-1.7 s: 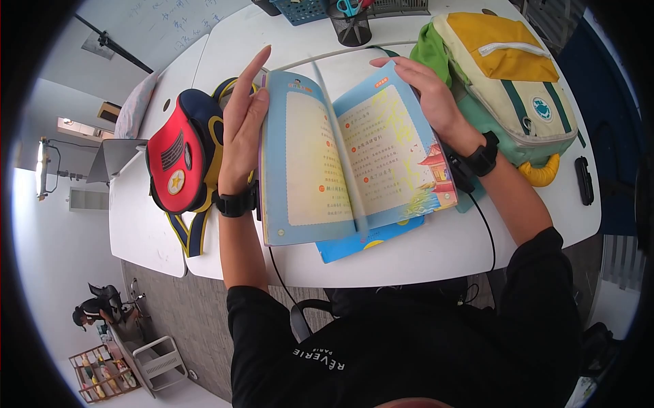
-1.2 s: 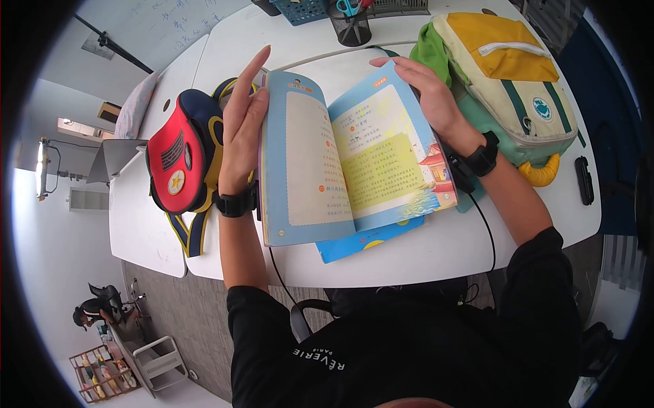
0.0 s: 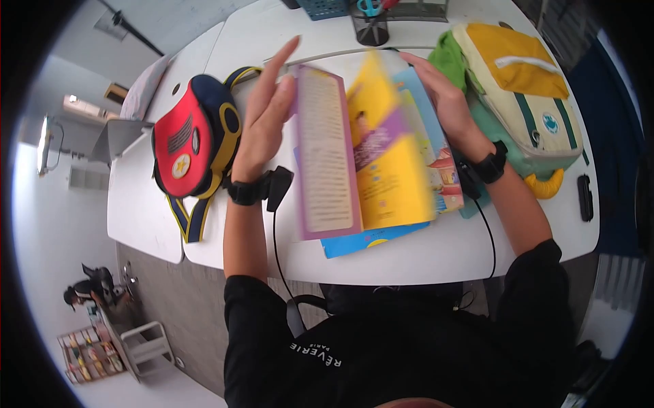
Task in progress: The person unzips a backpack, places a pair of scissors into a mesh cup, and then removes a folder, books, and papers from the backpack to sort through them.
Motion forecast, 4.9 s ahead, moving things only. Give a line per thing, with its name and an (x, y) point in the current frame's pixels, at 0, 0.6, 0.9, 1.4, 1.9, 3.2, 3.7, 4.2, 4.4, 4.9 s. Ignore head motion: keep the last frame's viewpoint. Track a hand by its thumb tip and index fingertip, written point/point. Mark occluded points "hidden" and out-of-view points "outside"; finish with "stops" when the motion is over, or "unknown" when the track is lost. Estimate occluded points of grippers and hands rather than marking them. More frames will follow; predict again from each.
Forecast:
purple poetry book: (373, 153) (377, 125) (374, 72) (374, 111) (373, 131) (390, 109) (370, 188) stops
blue poetry book: (370, 240) (370, 240) (344, 193) (303, 187) (295, 190) (261, 160) (199, 174) (238, 180) (240, 206) (227, 179)
left hand: (292, 79)/(297, 45) (311, 160)/(294, 140) (311, 164)/(296, 143) (264, 135)/(261, 127) (278, 144)/(276, 122) (247, 138)/(226, 115) (207, 141)/(181, 135) (205, 147)/(179, 145) (212, 145)/(180, 137) (218, 143)/(179, 136)
right hand: (421, 67)/(398, 58) (409, 79)/(405, 58) (460, 29)/(455, 14) (441, 44)/(434, 30) (408, 73)/(402, 60) (443, 45)/(435, 29) (399, 88)/(394, 63) (324, 282)/(297, 276) (288, 312)/(269, 306) (314, 324)/(293, 315)

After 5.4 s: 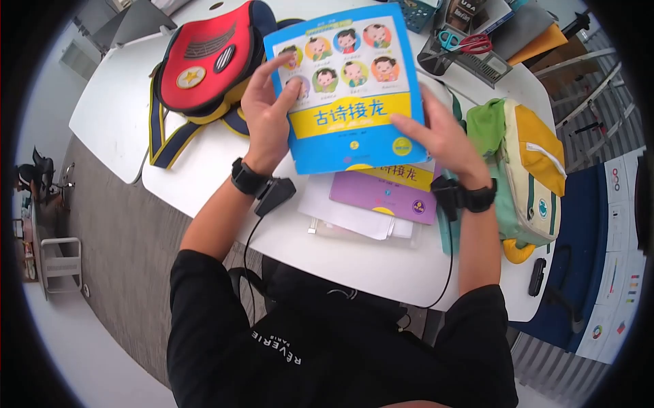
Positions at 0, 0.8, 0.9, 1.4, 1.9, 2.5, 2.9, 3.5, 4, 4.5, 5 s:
blue poetry book: (345, 92) (338, 98) (335, 102) (374, 109) (366, 98) (382, 107) (381, 107) (380, 108) (383, 115) (380, 109) (378, 106)
left hand: (299, 82)/(288, 52) (335, 110)/(342, 84) (337, 110)/(344, 88) (323, 102)/(338, 93) (294, 76)/(307, 72) (304, 86)/(319, 79) (304, 86)/(319, 78) (304, 86)/(316, 79) stops
right hand: (398, 117)/(401, 75) (346, 166)/(349, 95) (342, 171)/(349, 98) (425, 92)/(413, 73) (441, 95)/(434, 71) (453, 97)/(448, 64) (456, 98)/(445, 71) (457, 92)/(451, 64) (458, 89)/(450, 65) (451, 96)/(447, 63) (446, 90)/(443, 66)

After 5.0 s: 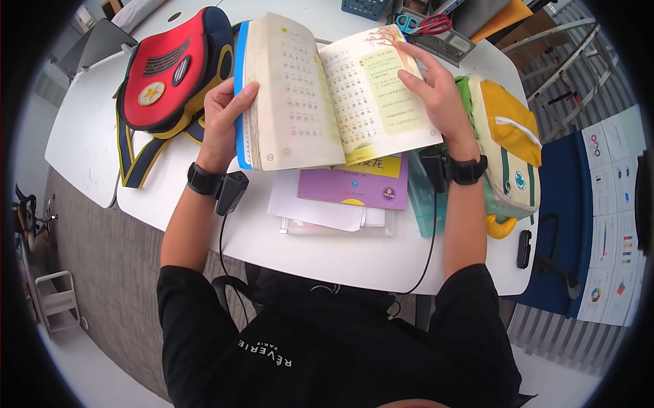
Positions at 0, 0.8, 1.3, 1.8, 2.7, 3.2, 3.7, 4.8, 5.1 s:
blue poetry book: (331, 97) (332, 99) (331, 98) (313, 120) (351, 134) (353, 128) (352, 138) stops
left hand: (253, 87)/(266, 82) (253, 87)/(265, 82) (253, 86)/(267, 81) (243, 84)/(263, 83) (295, 109)/(308, 111) (291, 105)/(302, 101) (297, 114)/(306, 107) (303, 116)/(311, 102) (301, 115)/(310, 102)
right hand: (401, 72)/(397, 48) (415, 62)/(401, 46) (411, 83)/(402, 43) (402, 134)/(389, 102) (401, 141)/(399, 116) (405, 144)/(403, 116) (407, 143)/(403, 113) (424, 163)/(414, 140) (420, 161)/(408, 147)

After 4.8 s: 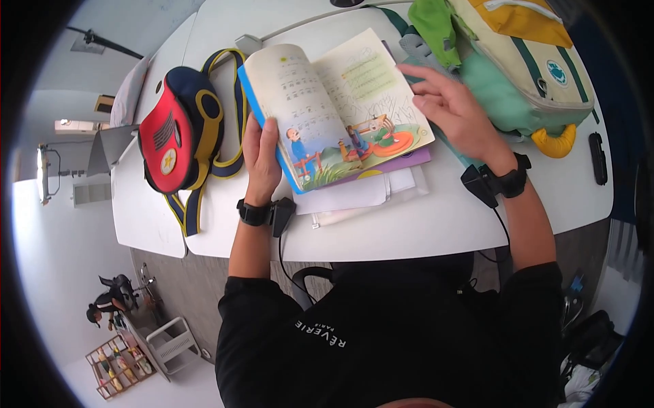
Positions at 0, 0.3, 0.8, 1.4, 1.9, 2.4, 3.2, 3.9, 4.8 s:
right hand: (422, 99)/(401, 78) (417, 98)/(399, 89) (417, 95)/(399, 79) (418, 96)/(400, 75) (423, 94)/(400, 69) (419, 114)/(398, 91) (417, 105)/(404, 95) (420, 103)/(403, 76) (421, 104)/(400, 70)

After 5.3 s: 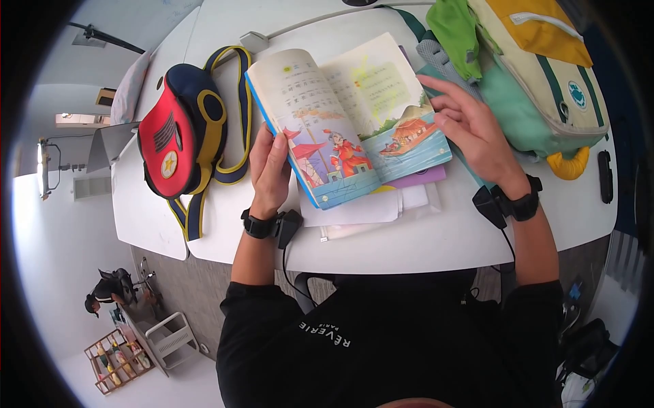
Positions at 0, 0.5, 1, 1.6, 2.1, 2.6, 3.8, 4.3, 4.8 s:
blue poetry book: (347, 120) (345, 121) (346, 120) (348, 118) (347, 122) (336, 125) stops
left hand: (278, 135)/(289, 110) (281, 138)/(288, 109) (279, 134)/(291, 111) (281, 136)/(291, 113) (265, 141)/(280, 123) (215, 143)/(238, 118) (215, 141)/(240, 113) (201, 145)/(235, 112) (270, 177)/(273, 134)
right hand: (440, 118)/(422, 82) (439, 117)/(422, 83) (439, 115)/(421, 82) (440, 114)/(421, 79) (440, 117)/(421, 81) (440, 120)/(421, 80) (450, 123)/(428, 77) (452, 108)/(434, 80) (448, 113)/(427, 83)

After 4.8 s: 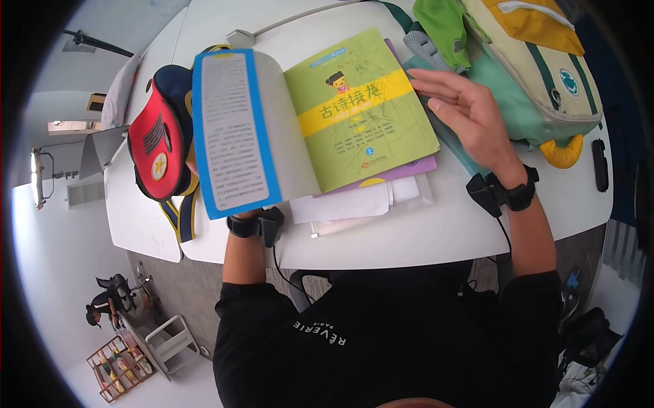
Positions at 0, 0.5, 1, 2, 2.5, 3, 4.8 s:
blue poetry book: (322, 118) (357, 107) (348, 100) (343, 103) (346, 99) stops
left hand: (258, 173)/(261, 130) (344, 193)/(349, 155) (333, 174)/(330, 144) (324, 171)/(320, 148) (324, 172)/(321, 148) (327, 174)/(326, 152) (331, 169)/(311, 126)
right hand: (437, 103)/(414, 73) (435, 98)/(414, 78) (433, 103)/(411, 85) (431, 102)/(410, 88) (432, 103)/(411, 91) unknown

